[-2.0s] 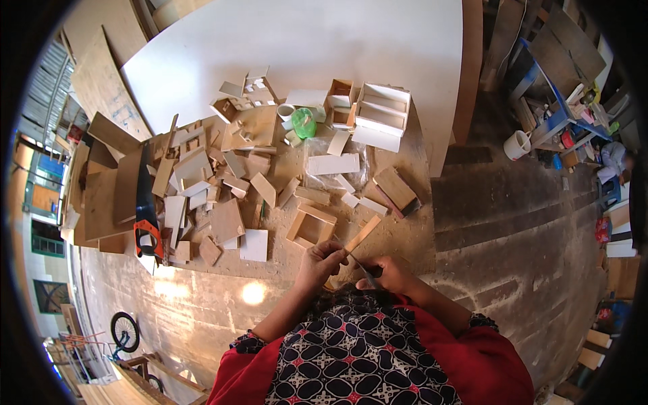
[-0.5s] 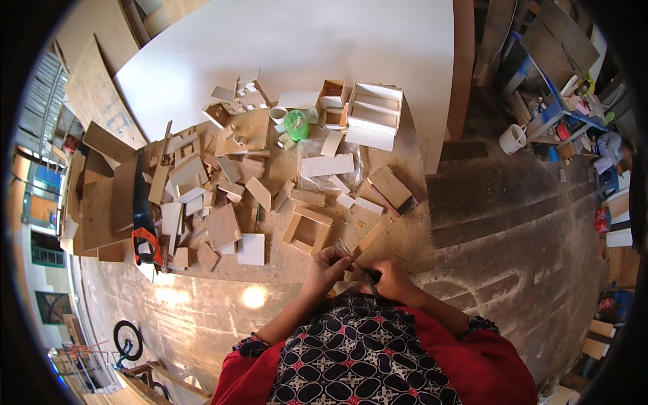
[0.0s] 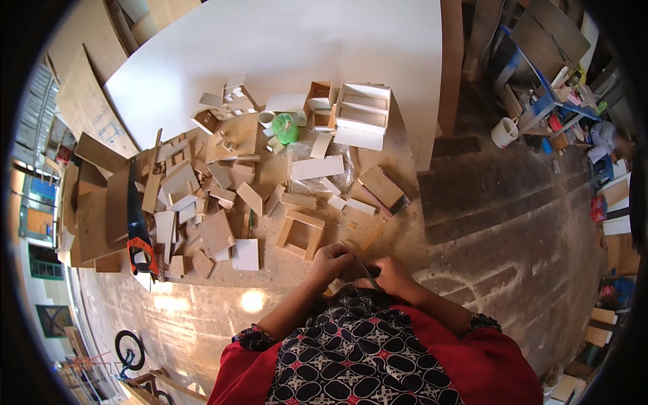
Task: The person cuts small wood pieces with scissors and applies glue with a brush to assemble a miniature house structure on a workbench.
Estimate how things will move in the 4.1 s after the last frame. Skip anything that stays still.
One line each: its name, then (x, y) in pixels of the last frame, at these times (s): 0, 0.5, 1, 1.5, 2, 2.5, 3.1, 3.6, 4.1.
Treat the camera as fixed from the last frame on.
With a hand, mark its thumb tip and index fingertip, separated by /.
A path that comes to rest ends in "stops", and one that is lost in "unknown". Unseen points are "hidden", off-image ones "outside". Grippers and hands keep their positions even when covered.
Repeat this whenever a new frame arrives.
black-handled scissors: (367, 272) (370, 275) (370, 274) (380, 253) (362, 228) (377, 211) (370, 222) (352, 216) (352, 256)
thin wood strip with one white face: hidden hidden hidden (354, 254) (347, 248) (335, 249) (315, 240) (317, 246) (320, 239)
thin wood strip with one white face: (371, 238) (377, 234) (349, 226) stops
left hand: (351, 254)/(352, 257) (353, 256)/(354, 259) (354, 256)/(354, 258) (351, 248)/(354, 254) (342, 242)/(350, 239) (307, 237)/(333, 231) (304, 221)/(319, 230) (313, 227)/(325, 236) (320, 238)/(326, 246)
right hand: (357, 284)/(367, 269) (357, 288)/(369, 273) (358, 288)/(370, 275) (369, 271)/(374, 263) (354, 248)/(354, 233) (360, 231)/(363, 220) (352, 238)/(354, 233) (340, 241)/(342, 228) (346, 272)/(350, 255)

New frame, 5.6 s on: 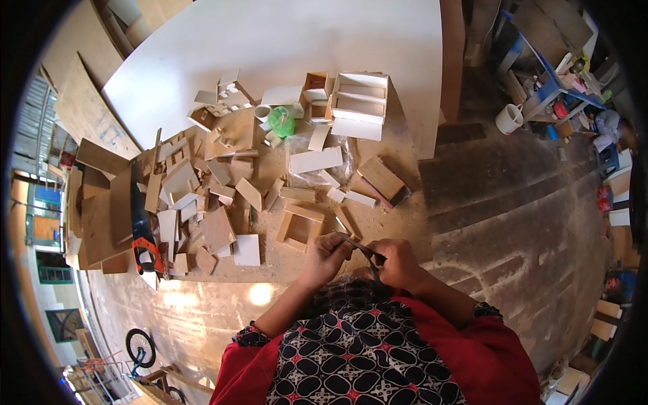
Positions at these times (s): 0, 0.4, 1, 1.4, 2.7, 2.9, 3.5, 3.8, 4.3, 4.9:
black-handled scissors: (369, 255) (364, 265) (369, 259) (376, 223) (344, 214) (321, 228) stops
thin wood strip with one white face: (347, 241) (354, 251) (356, 241) (334, 242) (281, 259) (279, 259) (288, 249) (275, 250) (254, 255) (269, 242)
left hand: (349, 244)/(353, 250) (351, 251)/(357, 251) (353, 247)/(358, 250) (322, 224)/(340, 219) (267, 250)/(268, 251) (266, 249)/(266, 253) (271, 243)/(274, 244) (257, 242)/(260, 241) (237, 248)/(242, 241) (252, 237)/(252, 236)
right hand: (358, 274)/(367, 253) (353, 278)/(365, 255) (361, 271)/(375, 260) (377, 236)/(387, 213) (362, 225)/(366, 217) (355, 222)/(358, 212) (307, 240)/(310, 234) (297, 132)/(300, 107) (292, 119)/(294, 112) (295, 116)/(297, 108)

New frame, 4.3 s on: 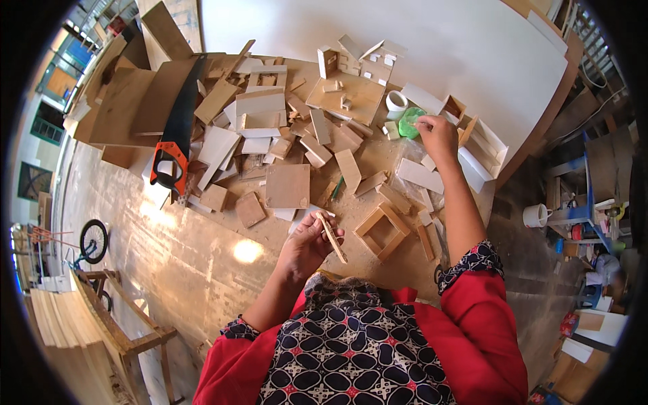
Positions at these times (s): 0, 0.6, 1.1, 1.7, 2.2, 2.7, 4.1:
thin wood strip with one white face: (332, 238) (344, 229) (360, 242) (380, 252) (377, 248) (359, 231) (364, 223)
wooden glue brush: (416, 123) (418, 123) (423, 187) (416, 243) (432, 246) (402, 241) (418, 122)
left hand: (315, 221)/(324, 217) (329, 215)/(329, 213) (358, 247)/(336, 215) (378, 256)/(380, 250) (371, 249)/(342, 209) (343, 217)/(321, 184) (345, 215)/(322, 190)
right hand: (418, 124)/(421, 118) (422, 124)/(425, 117) (452, 186)/(443, 180) (438, 244)/(435, 232) (453, 248)/(451, 236) (416, 241)/(413, 235) (395, 174)/(399, 158)

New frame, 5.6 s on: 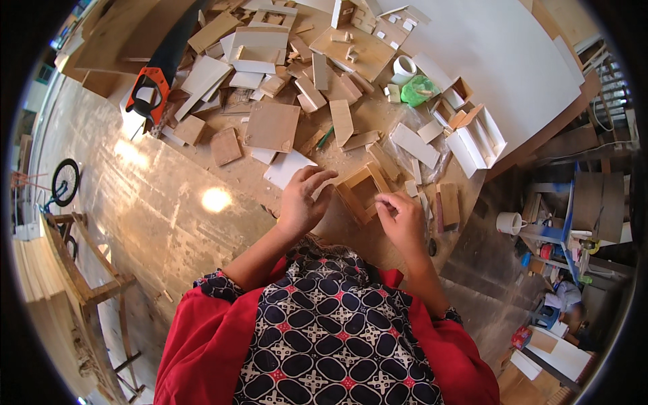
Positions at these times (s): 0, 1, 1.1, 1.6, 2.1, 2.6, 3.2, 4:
thin wood strip with one white face: (354, 205) (351, 204) (351, 204) (350, 204) (358, 205) (362, 197) (348, 209) (299, 182)
left hand: (326, 187)/(333, 174) (331, 190)/(335, 181) (331, 190)/(334, 180) (329, 190)/(333, 179) (323, 189)/(328, 170) (323, 191)/(326, 171) (337, 214)/(355, 200) (284, 182)/(302, 167)
right hand: (378, 205)/(380, 198) (365, 229)/(370, 218) (364, 230)/(369, 218) (360, 228)/(368, 219) (375, 224)/(368, 223) (369, 222)/(371, 216) (376, 224)/(360, 221) (439, 92)/(439, 86)

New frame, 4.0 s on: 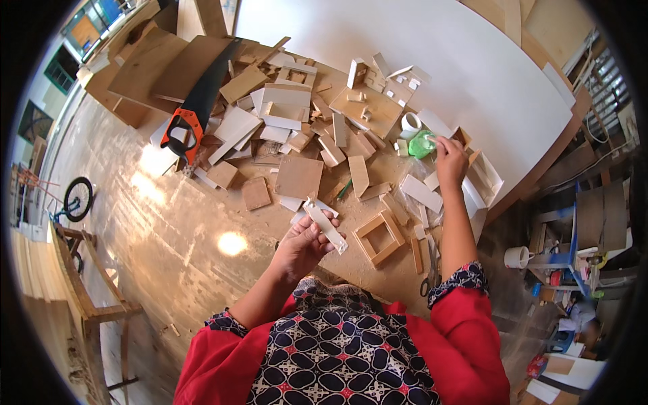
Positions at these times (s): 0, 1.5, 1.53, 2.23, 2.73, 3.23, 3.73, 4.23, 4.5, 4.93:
thin wood strip with one white face: (325, 226) (337, 215) (337, 214) (337, 224) (380, 242) (373, 246) (369, 246) stops
wooden glue brush: (433, 140) (391, 240) (395, 237) (429, 144) stops
left hand: (313, 225)/(327, 214) (322, 215)/(332, 201) (322, 215)/(332, 201) (341, 225)/(332, 223) (363, 249)/(357, 260) (323, 237)/(321, 247) (327, 241)/(326, 248) (351, 250)/(362, 236) (352, 256)/(365, 241) (347, 255)/(359, 235)
right hand: (440, 143)/(441, 138) (416, 241)/(419, 235) (418, 239)/(421, 233) (399, 175)/(400, 168) (386, 250)/(383, 252) (379, 248)/(381, 249) (376, 247)/(380, 247) (377, 248)/(381, 245) (376, 253)/(382, 251) (402, 228)/(406, 226)

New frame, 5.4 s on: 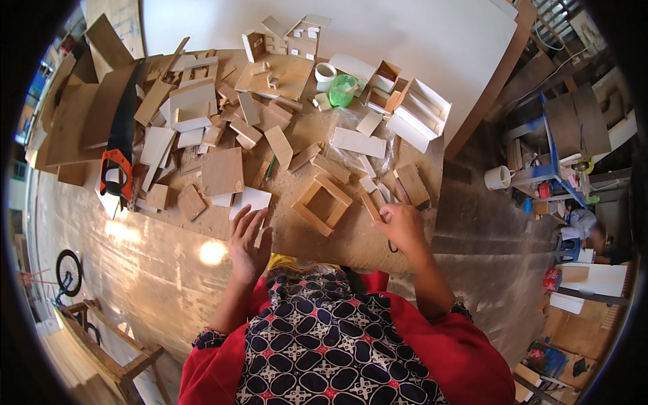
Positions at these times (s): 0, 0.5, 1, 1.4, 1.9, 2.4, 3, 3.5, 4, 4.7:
thin wood strip with one white face: (372, 209) (359, 213) (315, 231) (298, 200) (274, 190) (258, 194) (267, 192) (274, 202) (265, 200) (254, 217)
wooden glue brush: (349, 89) (349, 89) (349, 89) (349, 89) (349, 89) (349, 91) (357, 81) (329, 188) (344, 194) (319, 210)
left hand: (266, 229)/(265, 211) (312, 231)/(314, 211) (305, 224)/(308, 223) (279, 196)/(289, 194) (271, 211)/(274, 204) (264, 214)/(265, 213) (272, 212)/(273, 207) (272, 210)/(270, 203) (272, 211)/(268, 202) (284, 229)/(275, 217)
right hand: (376, 220)/(385, 218) (363, 223)/(359, 221) (328, 241)/(336, 241) (326, 196)/(329, 191) (351, 108)/(358, 93) (347, 92)/(348, 88) (365, 81)/(364, 76) (356, 172)/(344, 167) (364, 197)/(357, 185) (334, 215)/(332, 204)

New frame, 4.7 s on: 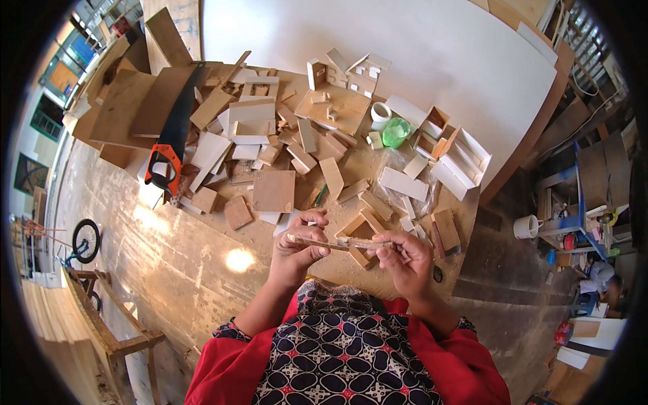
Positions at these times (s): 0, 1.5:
thin wood strip with one white face: (318, 243) (336, 267)
wooden glue brush: (366, 243) (423, 136)
left hand: (330, 255)/(323, 243) (327, 258)/(333, 256)
right hand: (377, 250)/(377, 239) (430, 144)/(429, 134)

